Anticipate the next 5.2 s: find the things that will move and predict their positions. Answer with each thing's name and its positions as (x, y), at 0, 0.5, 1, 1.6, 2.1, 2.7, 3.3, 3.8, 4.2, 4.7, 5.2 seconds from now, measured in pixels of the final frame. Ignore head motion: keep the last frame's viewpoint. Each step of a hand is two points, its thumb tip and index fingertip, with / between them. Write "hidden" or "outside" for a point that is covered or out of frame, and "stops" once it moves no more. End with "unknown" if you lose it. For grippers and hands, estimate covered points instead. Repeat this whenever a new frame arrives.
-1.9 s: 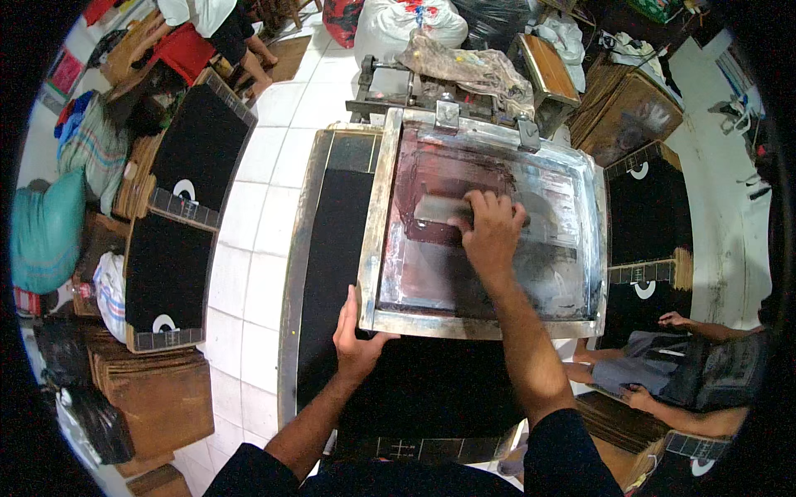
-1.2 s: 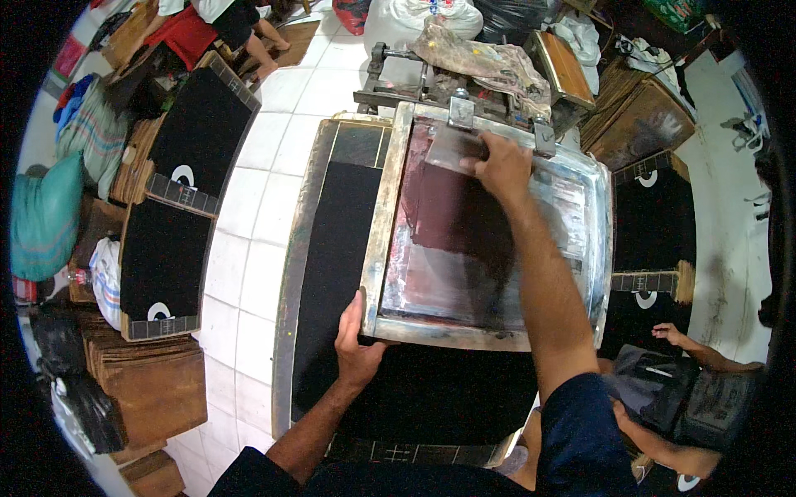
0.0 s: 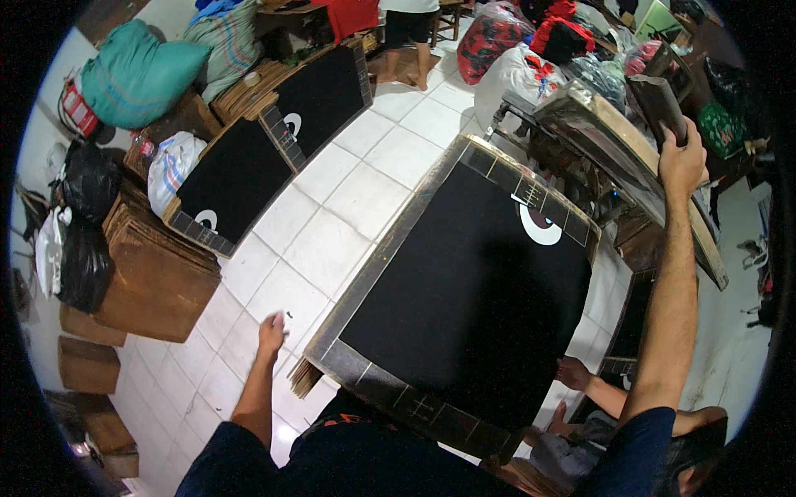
squeegee: (665, 114) (673, 96) (672, 93) (718, 91) (714, 92) (663, 85) (661, 83) (673, 93) (669, 101) (671, 96) (672, 91)
hinged screen printing frame: (628, 168) (626, 152) (624, 149) (655, 144) (650, 146) (639, 141) (642, 147) stops
board with black printed fabric: hidden hidden hidden (363, 295) (344, 275) (382, 224) (457, 269) (473, 262) (473, 294) (475, 293) (474, 282)
left hand: (281, 311)/(281, 314) (355, 353)/(362, 350) (345, 341)/(351, 347) (312, 360)/(306, 366) (279, 338)/(280, 338) (323, 244)/(326, 227) (436, 355)/(431, 332) (305, 291)/(311, 307) (348, 324)/(329, 311) (345, 324)/(323, 309) (360, 308)/(335, 282)
right hand: (668, 128)/(682, 117) (676, 108)/(689, 101) (674, 104)/(686, 100) (714, 97)/(728, 94) (712, 102)/(719, 95) (665, 93)/(679, 87) (663, 94)/(676, 83) (666, 104)/(679, 101) (672, 107)/(686, 105) (676, 88)/(690, 84) (670, 102)/(683, 94)

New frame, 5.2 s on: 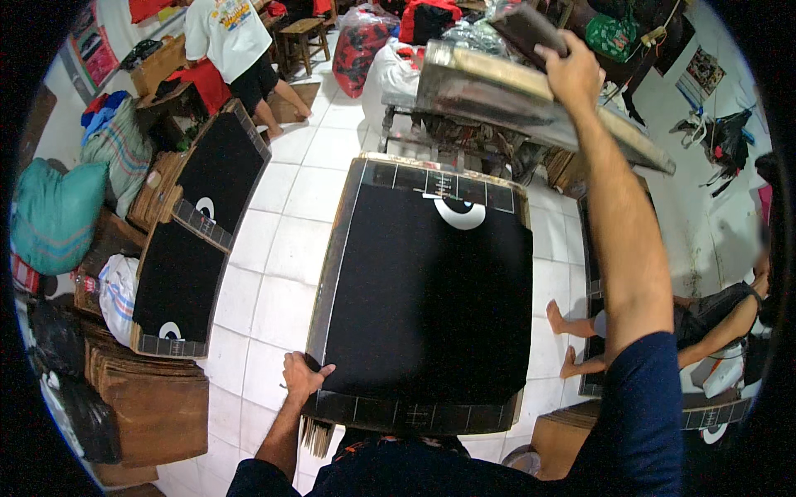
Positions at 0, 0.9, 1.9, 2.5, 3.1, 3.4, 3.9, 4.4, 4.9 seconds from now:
squeegee: (541, 35) (460, 178) (458, 235) (464, 215) (459, 180) (456, 219) (505, 213) (562, 49) (574, 40)
hinged screen printing frame: (532, 106) (477, 225) (477, 225) (480, 229) (480, 225) (483, 227) (501, 213) (540, 113) (546, 111)
left hand: (333, 363)/(300, 350) (414, 317)/(379, 278) (414, 314)/(380, 276) (412, 305)/(379, 269) (411, 306)/(377, 269) (409, 306)/(378, 268) (421, 260)/(375, 205) (313, 407)/(314, 408) (302, 437)/(300, 435)
right hand: (542, 47)/(554, 32) (454, 184)/(459, 171) (460, 237)/(460, 220) (464, 221)/(464, 206) (456, 188)/(459, 172) (454, 230)/(457, 216) (508, 224)/(513, 206) (565, 65)/(577, 50) (576, 51)/(592, 40)

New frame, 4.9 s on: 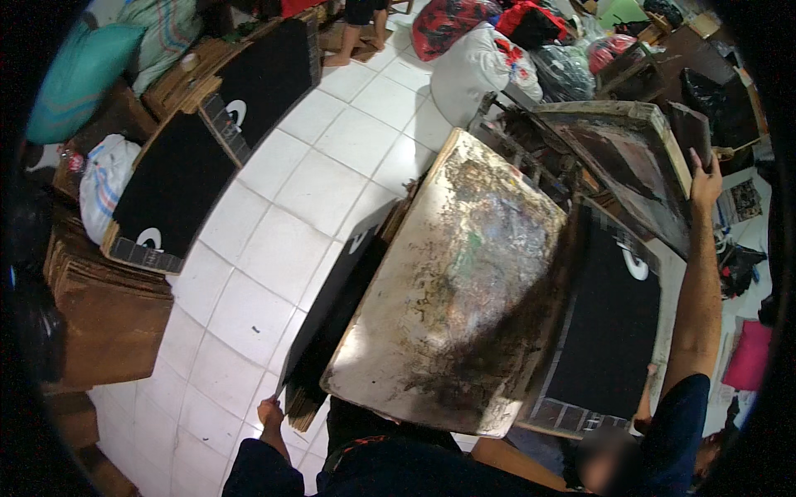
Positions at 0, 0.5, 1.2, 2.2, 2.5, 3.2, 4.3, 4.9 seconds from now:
squeegee: (694, 139) (679, 126) (669, 117) (676, 145) (680, 145) (686, 131) (536, 201) (537, 199)
hinged screen printing frame: (628, 168) (622, 160) (633, 164) (637, 188) (647, 182) (650, 177) (537, 252) (537, 252)
board with black printed fabric: (330, 304) (359, 279) (481, 328) (473, 311) (470, 313) (476, 301) (477, 312) (477, 312)
left hand: (277, 398)/(274, 394) (304, 265)/(297, 262) (498, 441)/(519, 422) (332, 361)/(308, 356) (336, 370)/(306, 358) (349, 346)/(313, 324) (452, 313)/(436, 263) (449, 312)/(437, 264)
right hand: (693, 149)/(705, 147) (680, 137)/(691, 132) (669, 129)/(680, 119) (676, 155)/(685, 149) (685, 151)/(693, 147) (686, 141)/(695, 135) (527, 206)/(538, 197) (530, 204)/(542, 195)

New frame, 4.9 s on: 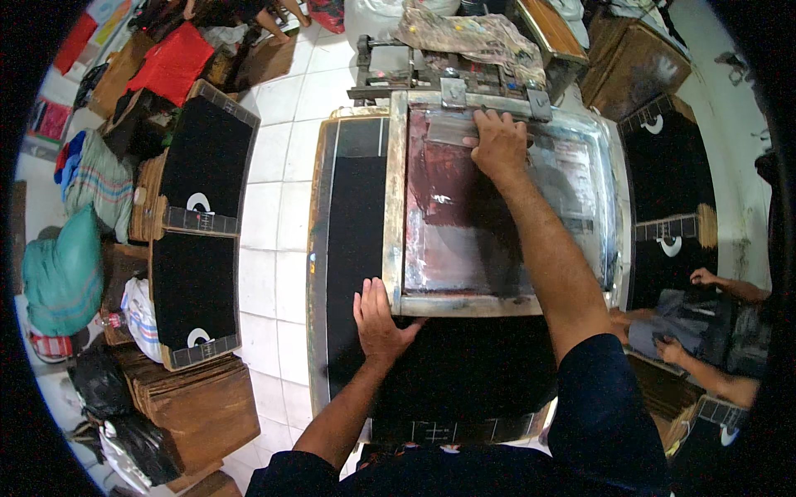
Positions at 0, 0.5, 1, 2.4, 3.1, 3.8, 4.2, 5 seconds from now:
squeegee: (475, 132) (477, 207) (476, 197) (601, 21) outside outside outside outside
hinged screen printing frame: (502, 205) (510, 210) (514, 214) (556, 97) (554, 42) (560, 47) (557, 41) (580, 74)
board with black printed fabric: hidden hidden hidden hidden (350, 314) (243, 446) (375, 379) (425, 297)
left hand: (422, 317)/(377, 280) (420, 309)/(381, 273) (415, 312)/(378, 275) (302, 297)/(285, 283) (342, 407)/(337, 402) (218, 420)/(215, 423) (492, 473)/(483, 449) (304, 387)/(316, 397)
right hand: (471, 142)/(478, 123) (481, 217)/(479, 201) (474, 200)/(478, 178) (627, 68)/(642, 25) outside outside outside outside

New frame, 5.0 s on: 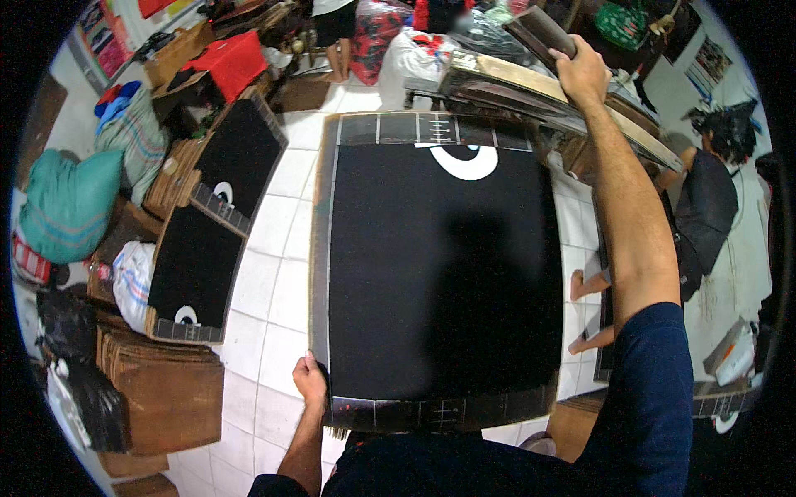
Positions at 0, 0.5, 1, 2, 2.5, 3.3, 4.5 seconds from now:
squeegee: (551, 37) (556, 38) (540, 101) (497, 219) (475, 154) (475, 200) (476, 169)
hinged screen printing frame: (547, 102) (551, 99) (552, 83) (514, 202) (495, 201) stops
board with black printed fabric: (438, 267) (444, 287) (450, 279) stops
left hand: (310, 349)/(317, 366) (340, 363)/(315, 356) (345, 352)/(317, 341) (395, 247)/(404, 255) (429, 280)/(396, 243) (432, 280)/(400, 238) (431, 277)/(402, 233)
right hand: (555, 49)/(564, 37) (556, 47)/(569, 36) (558, 24)/(568, 16) (499, 230)/(498, 215) (469, 161)/(475, 149) (480, 204)/(480, 190) (476, 180)/(480, 163)

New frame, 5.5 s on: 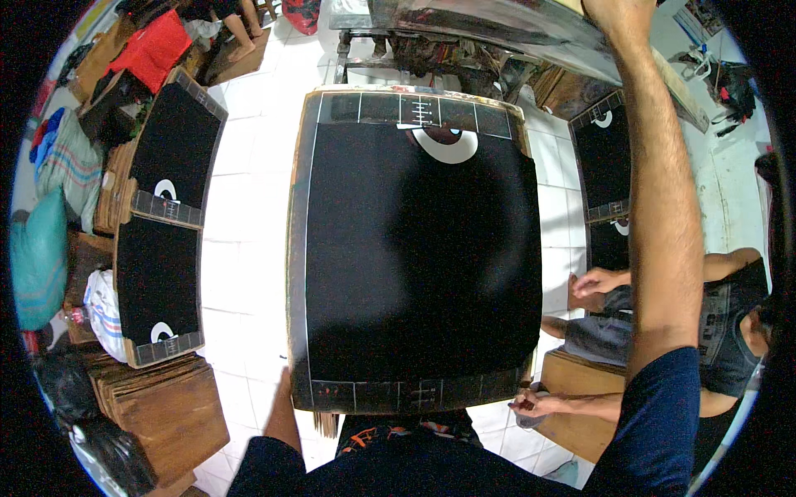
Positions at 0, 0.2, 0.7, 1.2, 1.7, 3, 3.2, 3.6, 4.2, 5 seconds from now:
squeegee: hidden hidden hidden outside outside outside outside (528, 32) (451, 118) (441, 104)
hinged screen printing frame: (522, 31) (520, 36) (519, 31) (525, 21) (533, 36) (537, 26) (538, 19) (537, 101) (467, 170) (467, 170)
board with black printed fabric: hidden hidden (286, 287) (212, 314) (384, 256) (417, 260) (410, 256) (418, 272) stops
left hand: (293, 365)/(294, 367) (318, 402)/(319, 403) (277, 400)/(274, 403) (172, 336)/(169, 330) (318, 330)/(287, 319) (319, 372)/(294, 376) (321, 364)/(290, 361) (375, 294)/(330, 257) (421, 262)/(365, 230) (421, 270)/(369, 228)
right hand: outside outside outside outside outside outside outside (546, 65)/(558, 39) (446, 128)/(451, 111) (437, 116)/(446, 96)

